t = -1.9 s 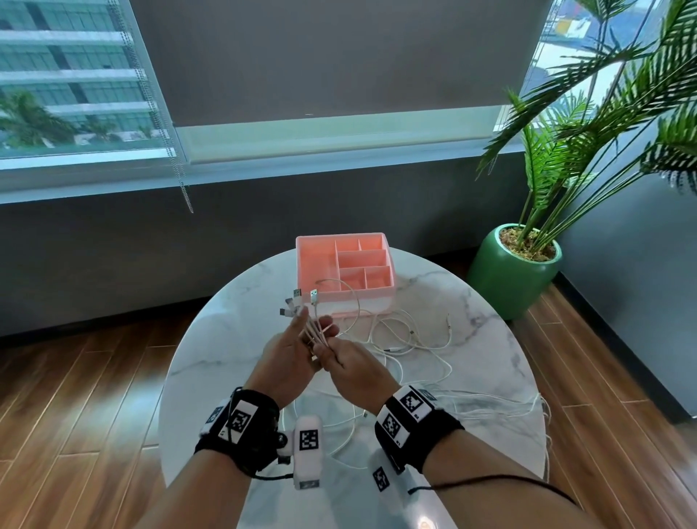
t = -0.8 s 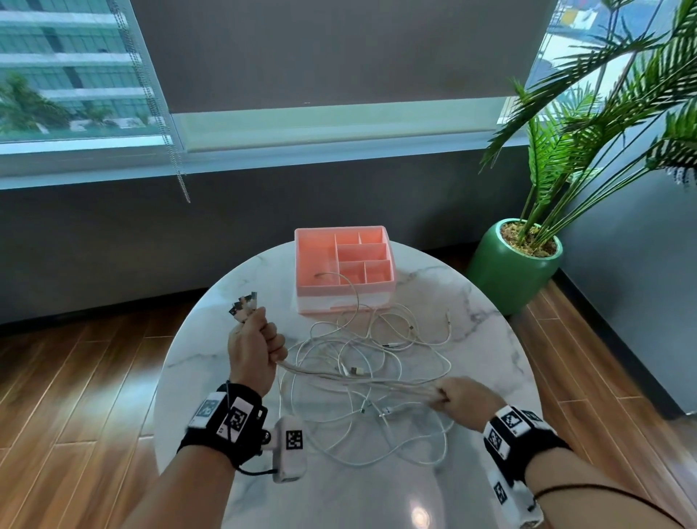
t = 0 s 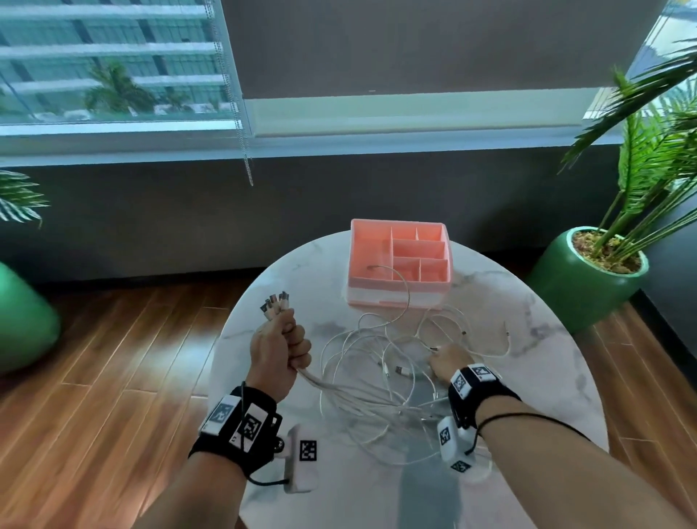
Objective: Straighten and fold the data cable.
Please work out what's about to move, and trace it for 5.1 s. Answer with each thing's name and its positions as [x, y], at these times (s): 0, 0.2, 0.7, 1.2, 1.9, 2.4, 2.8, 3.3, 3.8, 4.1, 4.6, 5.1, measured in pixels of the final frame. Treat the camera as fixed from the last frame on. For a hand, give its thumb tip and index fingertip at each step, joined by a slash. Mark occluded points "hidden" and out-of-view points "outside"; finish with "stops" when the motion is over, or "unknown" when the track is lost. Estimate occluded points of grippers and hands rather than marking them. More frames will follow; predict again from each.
bundle of white data cables: [346, 394] [340, 399] [342, 398] [339, 404] [376, 378] [380, 387] [382, 390] [373, 356] [377, 394] [378, 409] [370, 384] [370, 375]
white data cable: [441, 327] [437, 340] [443, 334] [417, 310] [399, 325] [389, 328] [391, 319] [387, 337] [450, 322] [397, 214] [376, 308] [405, 323]
left hand: [292, 315]/[281, 331] [288, 321]/[276, 337] [296, 314]/[283, 328] [287, 320]/[276, 335] [358, 291]/[371, 313] [373, 300]/[386, 312] [368, 299]/[388, 317] [318, 280]/[323, 289] [333, 276]/[338, 297] [355, 277]/[346, 302] [373, 289]/[361, 305] [327, 267]/[315, 281]
right hand: [429, 360]/[434, 370] [435, 361]/[442, 358] [434, 349]/[448, 350] [425, 313]/[428, 314] [394, 294]/[400, 299] [388, 330]/[391, 337] [392, 317]/[394, 326] [419, 368]/[427, 376] [459, 297]/[448, 313] [440, 175]/[417, 186] [373, 302]/[371, 325] [468, 320]/[459, 339]

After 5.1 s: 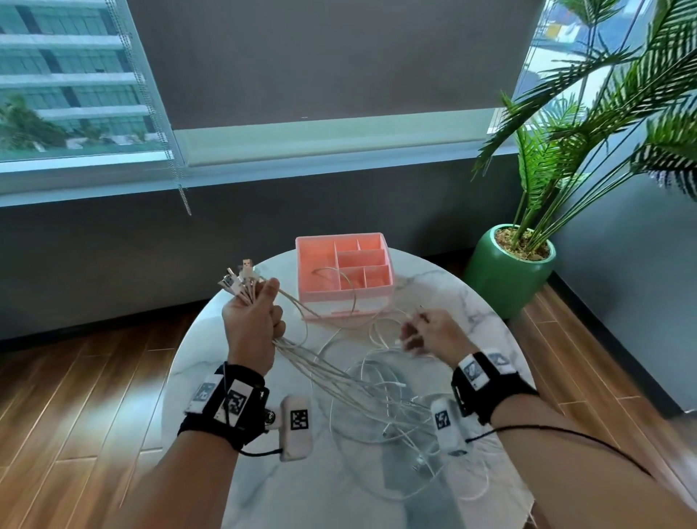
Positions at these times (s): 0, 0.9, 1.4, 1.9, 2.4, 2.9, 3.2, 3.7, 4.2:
bundle of white data cables: [327, 377] [353, 385] [332, 356] [418, 368] [400, 420] [378, 412] [364, 409] [346, 402] [347, 406]
white data cable: hidden hidden hidden hidden hidden [448, 402] [450, 424] [371, 338] [402, 302]
left hand: [275, 282]/[263, 296] [289, 270]/[297, 297] [253, 259]/[263, 286] [300, 281]/[306, 307] [313, 311]/[303, 339] [316, 299]/[303, 330] [303, 294]/[294, 327] [298, 296]/[290, 330] [308, 295]/[303, 327]
right hand: [410, 314]/[404, 333] [517, 358]/[503, 354] [361, 391]/[390, 406] [524, 385]/[551, 414] [501, 460]/[527, 477] [457, 407]/[466, 428] [457, 444]/[459, 441] [381, 344]/[382, 349] [391, 265]/[389, 277]

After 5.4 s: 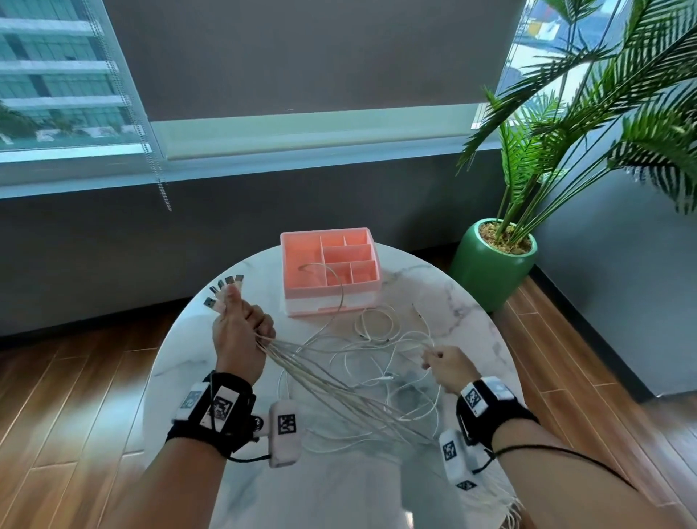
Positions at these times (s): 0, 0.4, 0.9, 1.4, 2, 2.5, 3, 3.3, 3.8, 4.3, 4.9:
bundle of white data cables: [327, 386] [335, 404] [337, 402] [342, 385] [342, 397] [341, 399] [351, 398] [353, 391] [307, 357] [348, 369] [381, 322]
white data cable: [365, 348] [373, 235] [347, 253] [325, 277] [411, 253] [559, 258] [571, 374] hidden hidden hidden hidden
left hand: [231, 284]/[241, 317] [281, 282]/[271, 318] [330, 306]/[336, 318] [319, 292]/[317, 291] [301, 290]/[293, 302] [285, 284]/[297, 299] [281, 275]/[292, 302] [288, 273]/[297, 303] [265, 285]/[275, 317] [267, 295]/[270, 312] [269, 300]/[263, 315]
right hand: [421, 350]/[424, 369] [387, 237]/[383, 235] [361, 256]/[353, 243] [344, 338]/[339, 346] [466, 225]/[458, 241] [611, 233]/[599, 235] [668, 306]/[655, 295] [401, 312]/[400, 307] [296, 372]/[299, 371] [393, 395]/[416, 402] [498, 289]/[518, 308]

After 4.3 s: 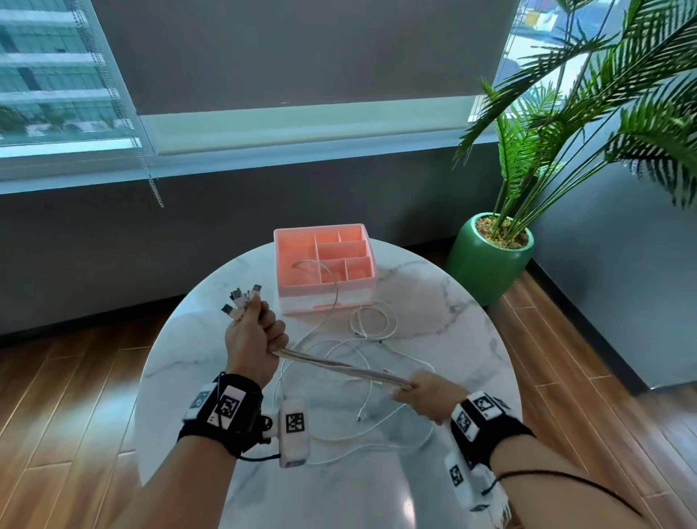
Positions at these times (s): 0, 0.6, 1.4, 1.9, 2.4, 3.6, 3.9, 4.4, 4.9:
bundle of white data cables: [343, 369] [376, 321] [315, 367] [334, 382] [360, 399] [332, 416] [331, 415] [311, 405] [319, 383]
white data cable: [419, 362] [419, 362] [419, 362] [419, 362] [419, 362] [409, 340] [359, 297] [293, 336] [323, 348]
left hand: [259, 295]/[262, 312] [261, 300]/[255, 315] [239, 302]/[241, 326] [231, 330]/[230, 356] [250, 333]/[245, 363] [281, 337]/[267, 350] [284, 342]/[273, 346] [283, 320]/[303, 336] [249, 324]/[255, 316]
right hand: [389, 394]/[412, 402] [494, 286]/[515, 305] [330, 391]/[328, 347] [387, 375]/[400, 374] [455, 397]/[466, 405] [405, 312]/[408, 325] [359, 247]/[353, 255] [290, 332]/[289, 340] [362, 355]/[355, 354]

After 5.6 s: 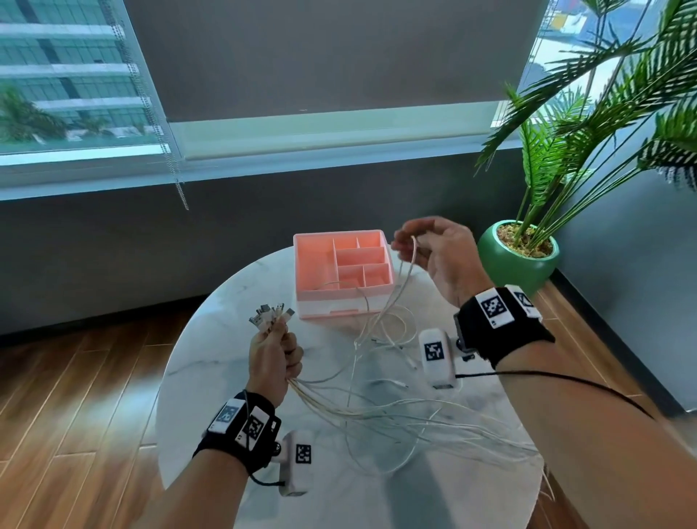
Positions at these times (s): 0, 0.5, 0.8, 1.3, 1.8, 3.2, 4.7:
bundle of white data cables: [354, 412] [331, 411] [340, 408] [356, 435] [355, 425] [360, 422] [400, 371]
white data cable: [407, 273] [335, 347] [325, 355] [355, 316] [348, 322] [473, 343] hidden
left hand: [282, 320]/[280, 332] [314, 315]/[311, 334] [326, 324]/[321, 333] [327, 354]/[313, 356] [325, 334]/[316, 340] [281, 340]/[273, 350] [295, 322]/[293, 350]
right hand: [420, 241]/[405, 233] [327, 328]/[324, 305] [329, 354]/[331, 342] [361, 275]/[361, 280] [368, 293]/[363, 291] [529, 295]/[533, 267] [516, 352]/[537, 368]

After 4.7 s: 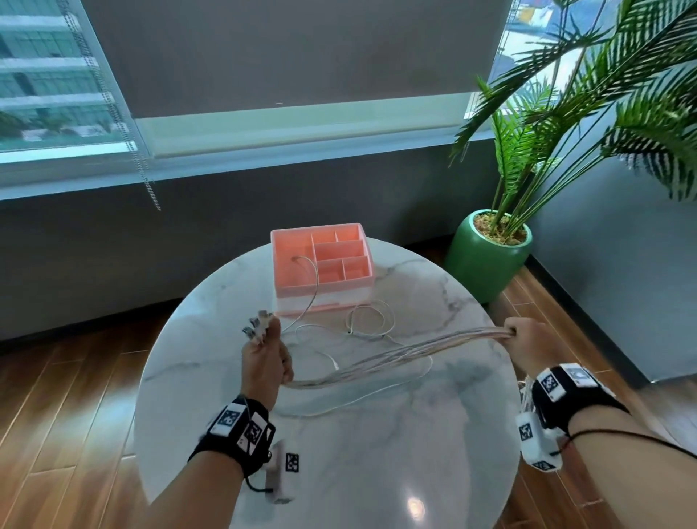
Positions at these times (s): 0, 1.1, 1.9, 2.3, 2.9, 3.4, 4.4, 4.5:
bundle of white data cables: [381, 361] [355, 411] [347, 409] [334, 418] [342, 416] [345, 389] [345, 424] [344, 418]
white data cable: [381, 390] [381, 390] [381, 390] [340, 371] [312, 294] [327, 373] [340, 244] [329, 311]
left hand: [274, 318]/[273, 347] [276, 334]/[273, 364] [260, 340]/[261, 354] [263, 345]/[259, 367] [264, 342]/[272, 357] [254, 317]/[272, 325] [288, 335]/[302, 347] [280, 329]/[295, 342]
right hand: [492, 336]/[513, 350] [433, 410]/[440, 376] [384, 404]/[409, 403] [364, 389]/[356, 369] [369, 305]/[378, 313] [421, 389]/[427, 390] [354, 249]/[340, 269] [357, 256]/[347, 281]

